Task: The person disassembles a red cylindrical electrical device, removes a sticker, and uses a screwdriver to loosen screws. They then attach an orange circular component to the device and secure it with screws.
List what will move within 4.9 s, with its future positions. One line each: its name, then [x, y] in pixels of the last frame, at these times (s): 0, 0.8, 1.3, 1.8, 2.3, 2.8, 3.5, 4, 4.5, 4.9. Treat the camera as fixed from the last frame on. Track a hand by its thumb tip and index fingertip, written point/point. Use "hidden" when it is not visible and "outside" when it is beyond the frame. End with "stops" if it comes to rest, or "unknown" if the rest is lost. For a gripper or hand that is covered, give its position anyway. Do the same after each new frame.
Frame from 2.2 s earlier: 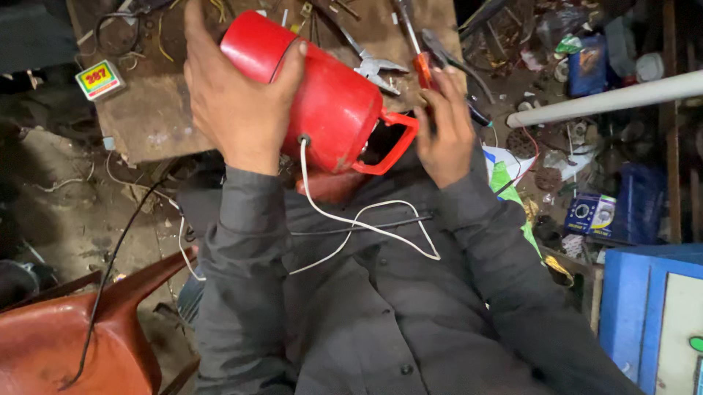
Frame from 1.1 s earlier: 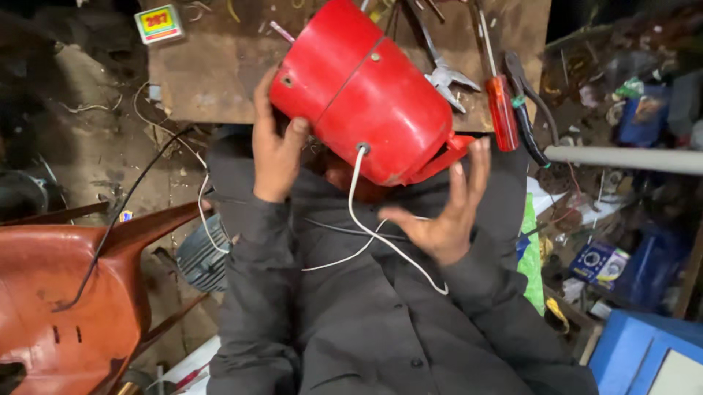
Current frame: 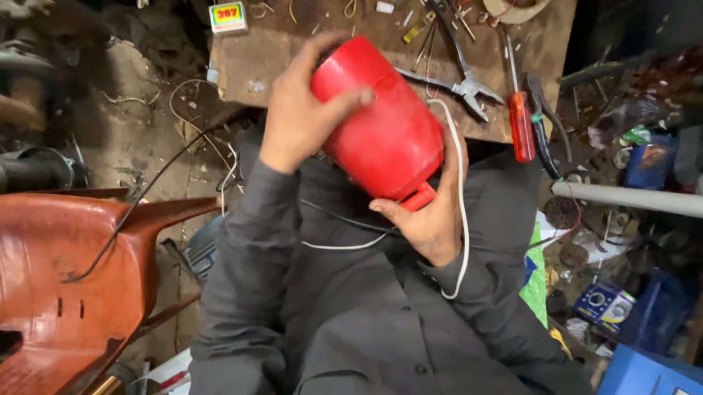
red cylindrical electrical device: [379, 118] [376, 120] [376, 120] [383, 121] [383, 124] [390, 117] [381, 113] [380, 125] [373, 133] [378, 132]
left hand: [368, 95]/[341, 35] [367, 134]/[342, 36] [367, 128]/[341, 42] [370, 133]/[344, 40] [369, 125]/[348, 44] [374, 112]/[359, 43] [357, 85]/[318, 48] [311, 65]/[323, 48] [317, 66]/[314, 76] [313, 70]/[323, 60]
right hand: [367, 204]/[450, 125] [379, 202]/[449, 135] [378, 201]/[447, 135] [386, 217]/[460, 137] [441, 216]/[464, 181] [471, 171]/[469, 139] [399, 211]/[479, 156] [395, 201]/[457, 139] [390, 204]/[446, 140] [391, 203]/[448, 139]

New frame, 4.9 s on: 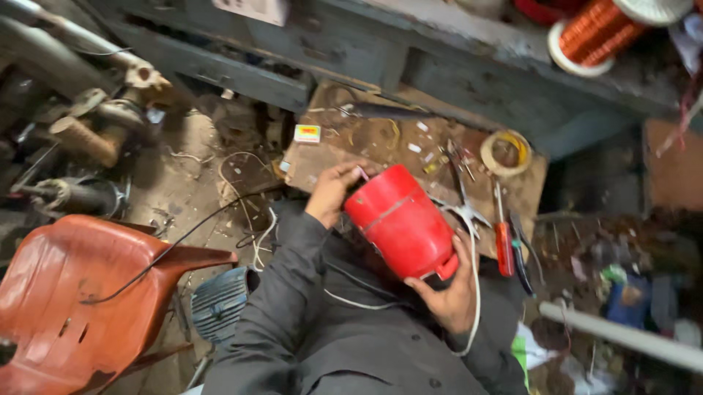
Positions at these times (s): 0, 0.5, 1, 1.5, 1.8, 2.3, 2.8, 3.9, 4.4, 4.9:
red cylindrical electrical device: [401, 223] [397, 219] [399, 216] [407, 219] [405, 218] [405, 217] [394, 214] [378, 171] [381, 158] [372, 155]
left hand: [358, 170]/[366, 165] [356, 169]/[363, 160] [350, 162]/[354, 166] [374, 183]/[368, 170] [390, 189]/[368, 172] [391, 172]/[383, 164] [367, 169]/[367, 161] [357, 125]/[352, 124] [370, 106]/[370, 103] [346, 159]/[339, 143]
right hand: [405, 280]/[457, 236] [407, 280]/[462, 237] [410, 280]/[464, 237] [409, 282]/[464, 238] [411, 290]/[464, 237] [394, 276]/[460, 239] [378, 274]/[439, 242] [365, 232]/[421, 190] [367, 223]/[412, 188] [454, 292]/[457, 281]

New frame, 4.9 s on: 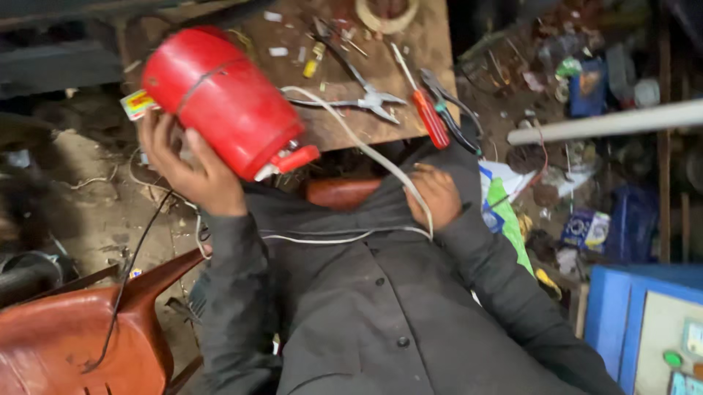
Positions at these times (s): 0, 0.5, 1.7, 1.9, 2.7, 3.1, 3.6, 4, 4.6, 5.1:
long-handled silver pliers: [368, 99] [368, 99] [368, 99] [368, 99] [368, 99] [368, 99] [368, 99] [368, 99] [366, 98] [415, 76]
left hand: [190, 131]/[167, 115] [278, 190]/[274, 186] [293, 188]/[287, 187] [295, 183]/[289, 181] [295, 186]/[291, 184] [279, 184]/[274, 183] [225, 175]/[198, 171] [194, 195]/[183, 189] [248, 86]/[154, 56] [256, 94]/[173, 51]
right hand: [406, 192]/[404, 181] [394, 178]/[400, 174] [390, 181]/[392, 171] [451, 185]/[454, 155] [444, 153]/[464, 131] [441, 128]/[458, 141] [425, 130]/[432, 115] [433, 142]/[438, 135] [361, 118]/[367, 77] [416, 92]/[436, 58]

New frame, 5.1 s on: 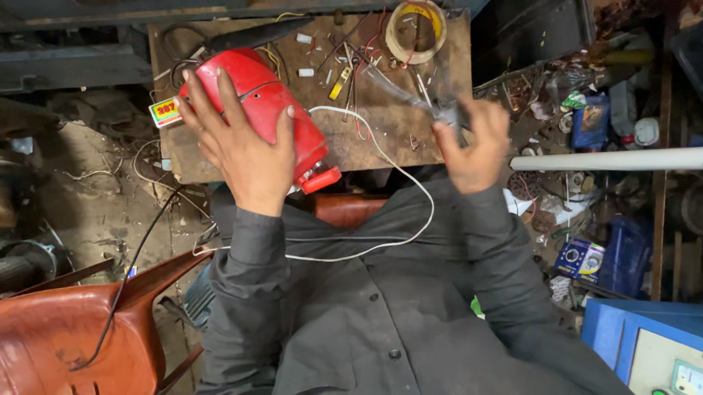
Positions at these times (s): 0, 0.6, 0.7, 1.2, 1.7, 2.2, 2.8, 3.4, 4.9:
long-handled silver pliers: [439, 110] [521, 113] [531, 142] [521, 175] [508, 192] [504, 198] [450, 225] [403, 226] [455, 90]
left hand: [288, 114]/[217, 70] [286, 112]/[221, 73] [288, 112]/[223, 73] [285, 107]/[223, 71] [285, 107]/[223, 71] [287, 107]/[226, 69] [439, 270]/[363, 166] [402, 212]/[397, 183] [200, 118]/[182, 100]
right hand: [439, 124]/[461, 96] [533, 126]/[516, 101] [548, 147]/[524, 117] [533, 171]/[507, 153] [472, 187]/[492, 174] [487, 192]/[481, 203] [417, 237]/[432, 230] [391, 264]/[401, 222] [296, 58]/[288, 50]

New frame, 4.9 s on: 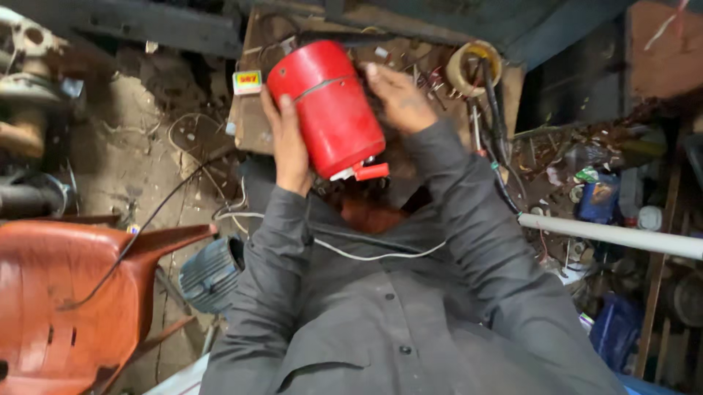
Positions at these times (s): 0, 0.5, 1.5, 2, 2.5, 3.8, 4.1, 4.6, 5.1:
red cylindrical electrical device: [326, 110] [379, 125] [392, 121] [392, 111] stops
yellow and green matchbox: [247, 81] [247, 81] [247, 81] [247, 81] [319, 96] [309, 77] stops
grey-blue drawer: outside outside outside outside outside [174, 93] [184, 105] [191, 97] [191, 97]
yellow printed paper: hidden hidden hidden hidden hidden [148, 11] [148, 11] [186, 14] [207, 18]
left hand: [282, 103]/[265, 86] [321, 119]/[326, 92] [371, 147]/[345, 112] [286, 101]/[236, 80] [337, 105]/[310, 76] [225, 110]/[213, 117] [233, 125]/[218, 128] [184, 38]/[145, 18] [211, 45]/[137, 0]
right hand: [374, 75]/[366, 67] [425, 93]/[417, 81] [433, 114]/[434, 101] unknown

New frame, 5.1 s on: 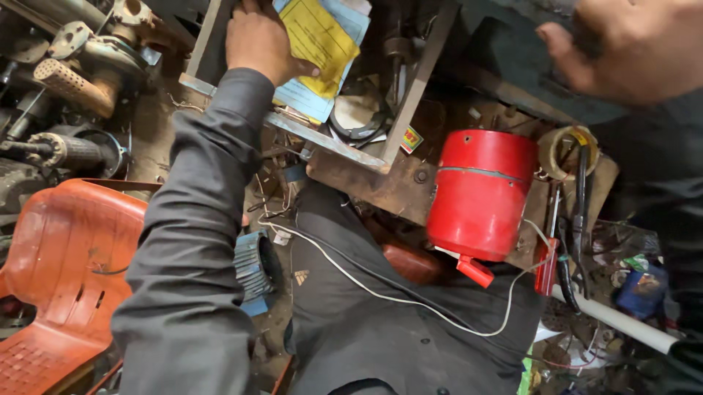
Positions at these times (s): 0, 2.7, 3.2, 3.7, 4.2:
yellow printed paper: [319, 44] [336, 38] [340, 41] [333, 50] [331, 45]
left hand: [313, 70]/[260, 9] [321, 117]/[345, 50] [323, 80]/[363, 54] [318, 141]/[359, 62] [283, 53]/[293, 44]
right hand: [573, 44]/[599, 46] [559, 55]/[574, 45] [558, 59]/[573, 49] unknown

